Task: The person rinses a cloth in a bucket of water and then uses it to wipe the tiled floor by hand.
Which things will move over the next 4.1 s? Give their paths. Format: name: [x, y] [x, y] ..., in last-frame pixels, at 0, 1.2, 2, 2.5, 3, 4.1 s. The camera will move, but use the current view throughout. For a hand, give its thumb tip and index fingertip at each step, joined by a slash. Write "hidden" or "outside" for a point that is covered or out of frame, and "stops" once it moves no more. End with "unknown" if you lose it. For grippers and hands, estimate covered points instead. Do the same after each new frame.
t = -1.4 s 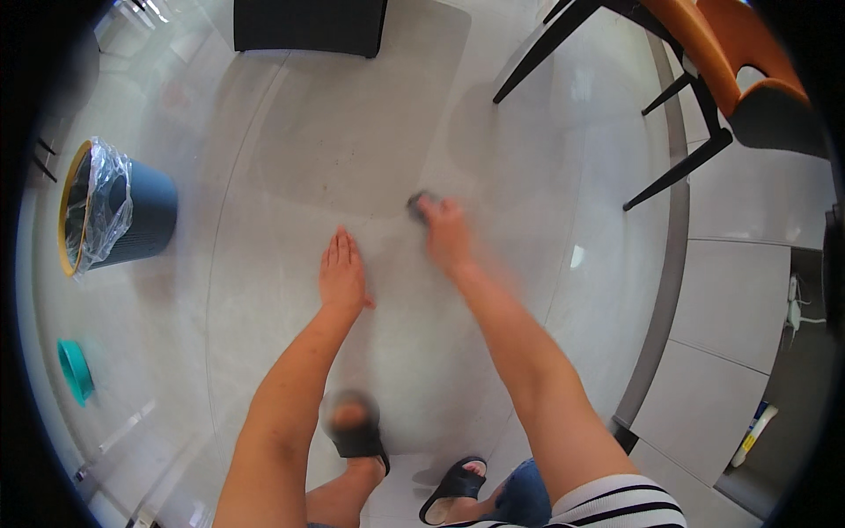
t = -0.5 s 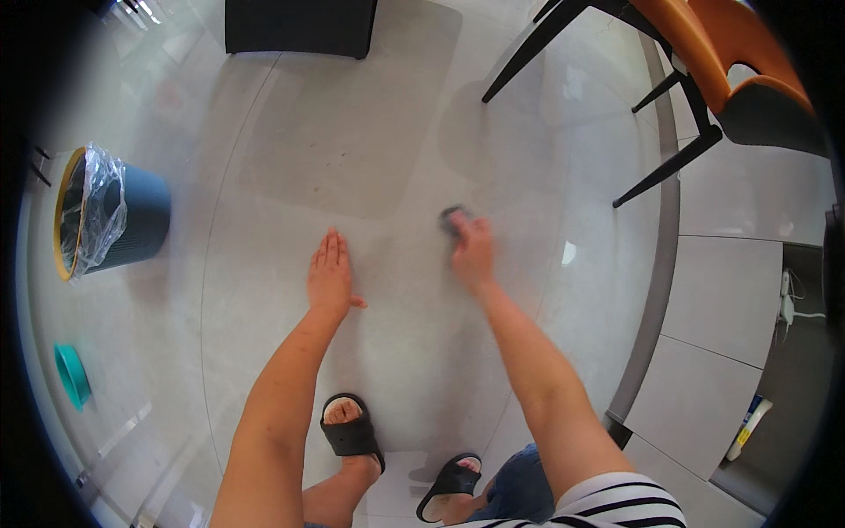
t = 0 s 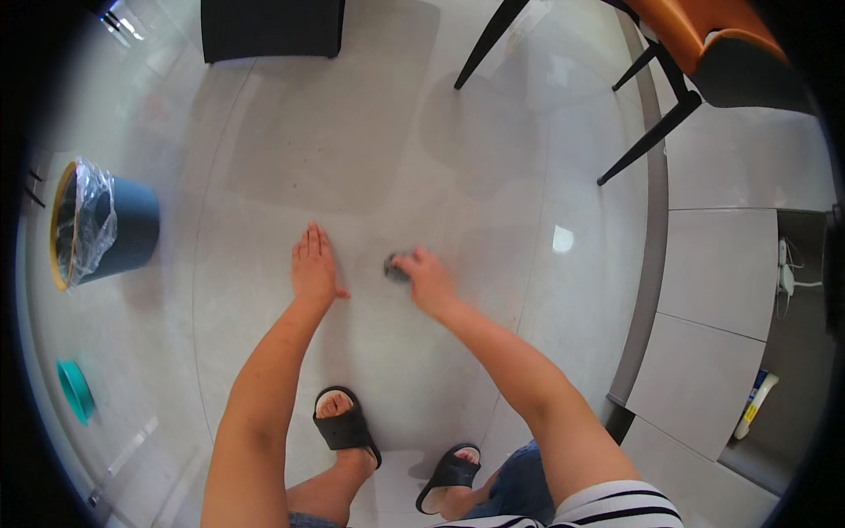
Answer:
gray cloth: [397, 267] [401, 306] [553, 261] [598, 320] [552, 307] [586, 409]
left hand: [346, 296]/[321, 226] [344, 281]/[360, 237] [394, 277]/[420, 238] [449, 289]/[480, 267] [479, 283]/[509, 269] [483, 326]/[537, 293]
right hand: [428, 263]/[408, 250] [432, 307]/[414, 292] [542, 278]/[539, 255] [587, 336]/[596, 316] [539, 330]/[546, 311] [568, 413]/[582, 401]

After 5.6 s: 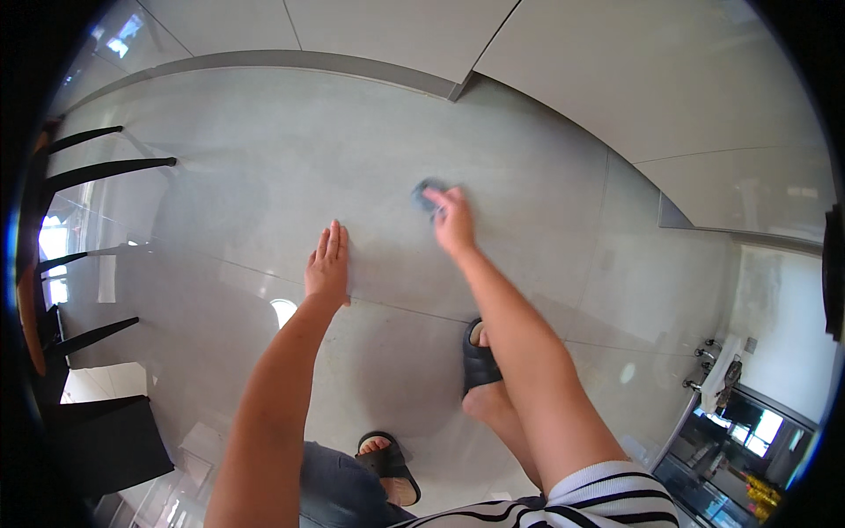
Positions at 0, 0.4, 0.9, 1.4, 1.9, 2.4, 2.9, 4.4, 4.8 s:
gray cloth: [429, 197] [441, 196] [463, 226] [460, 228] [535, 209] [512, 199] [485, 171] [508, 193] [461, 254]
right hand: [438, 219]/[423, 199] [444, 220]/[429, 202] [466, 247]/[461, 225] [464, 249]/[459, 228] [532, 225]/[530, 204] [505, 221]/[496, 203] [494, 190]/[487, 173] [512, 206]/[501, 187] [485, 249]/[464, 239]

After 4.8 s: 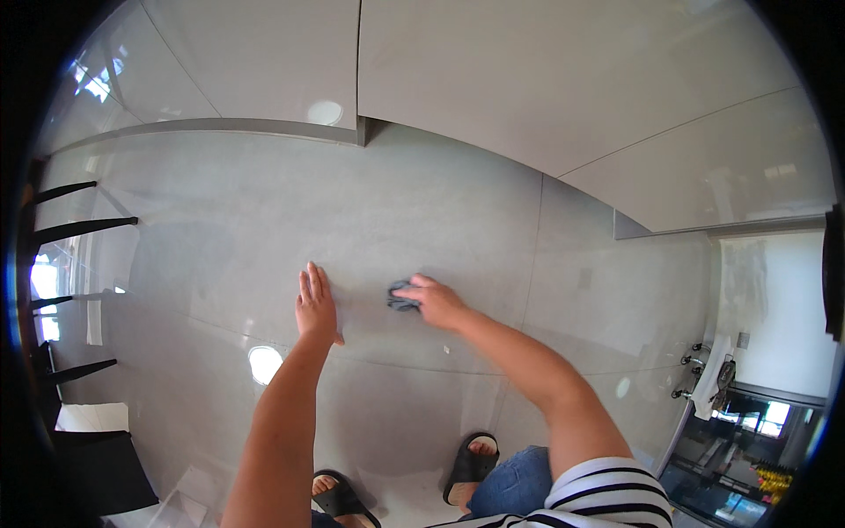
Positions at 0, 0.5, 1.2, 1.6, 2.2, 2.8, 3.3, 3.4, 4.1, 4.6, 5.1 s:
gray cloth: [403, 294] [399, 305] [550, 256] [508, 294] [573, 253] [572, 304] [613, 288] [589, 272] [580, 230] [494, 312] [561, 306]
left hand: [337, 342]/[320, 266] [335, 344]/[316, 267] [389, 329]/[392, 265] [424, 334]/[434, 263] [424, 332]/[439, 258] [413, 331]/[433, 258] [432, 327]/[437, 255] [449, 325]/[445, 254] [458, 331]/[462, 259] [460, 331]/[467, 257] [454, 320]/[473, 261]
right hand: [427, 289]/[404, 280] [425, 303]/[400, 295] [547, 277]/[544, 255] [518, 305]/[513, 286] [555, 262]/[556, 251] [568, 318]/[572, 303] [596, 286]/[607, 277] [578, 283]/[589, 269] [573, 249]/[580, 229] [500, 329]/[491, 313] [557, 332]/[565, 309]

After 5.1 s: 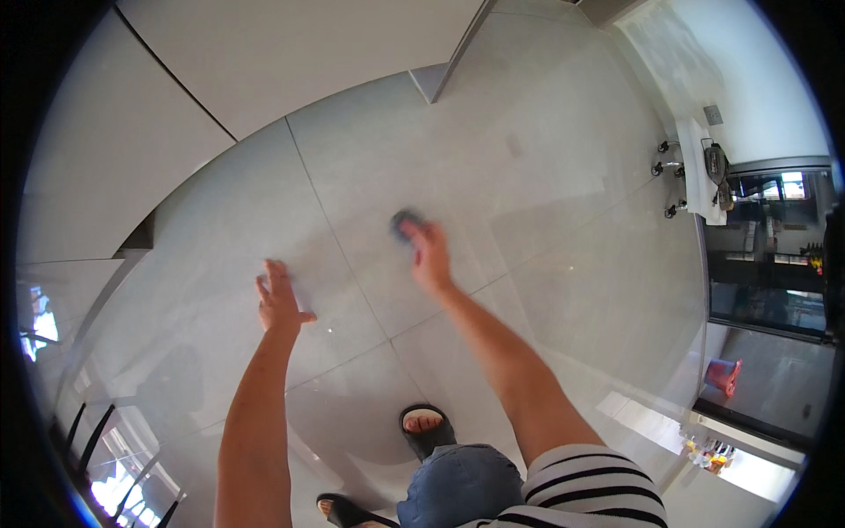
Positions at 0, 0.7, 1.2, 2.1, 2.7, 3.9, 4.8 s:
gray cloth: [407, 227] [395, 329] [451, 155] [419, 303] [418, 298] [320, 355] [410, 343]
left hand: [314, 319]/[285, 261] [337, 341]/[326, 272] [340, 341]/[328, 267] [341, 339]/[327, 262] [292, 361]/[293, 316] [274, 408]/[260, 359] [293, 394]/[262, 342]
right hand: [428, 254]/[412, 228] [431, 334]/[408, 309] [453, 175]/[450, 147] [448, 317]/[428, 290] [433, 322]/[424, 295] [342, 361]/[309, 361] [420, 358]/[404, 337]

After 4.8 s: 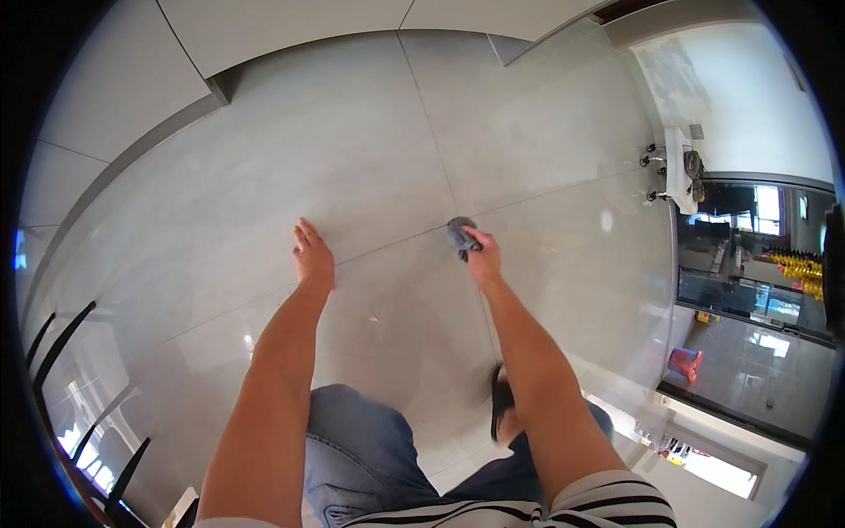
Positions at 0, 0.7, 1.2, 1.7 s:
gray cloth: [462, 235] [444, 259] [461, 291] [513, 268]
left hand: [325, 288]/[306, 226] [322, 287]/[332, 250] [401, 339]/[407, 302] [429, 337]/[435, 300]
right hand: [468, 250]/[458, 228] [458, 270]/[444, 260] [474, 301]/[459, 294] [520, 286]/[515, 268]

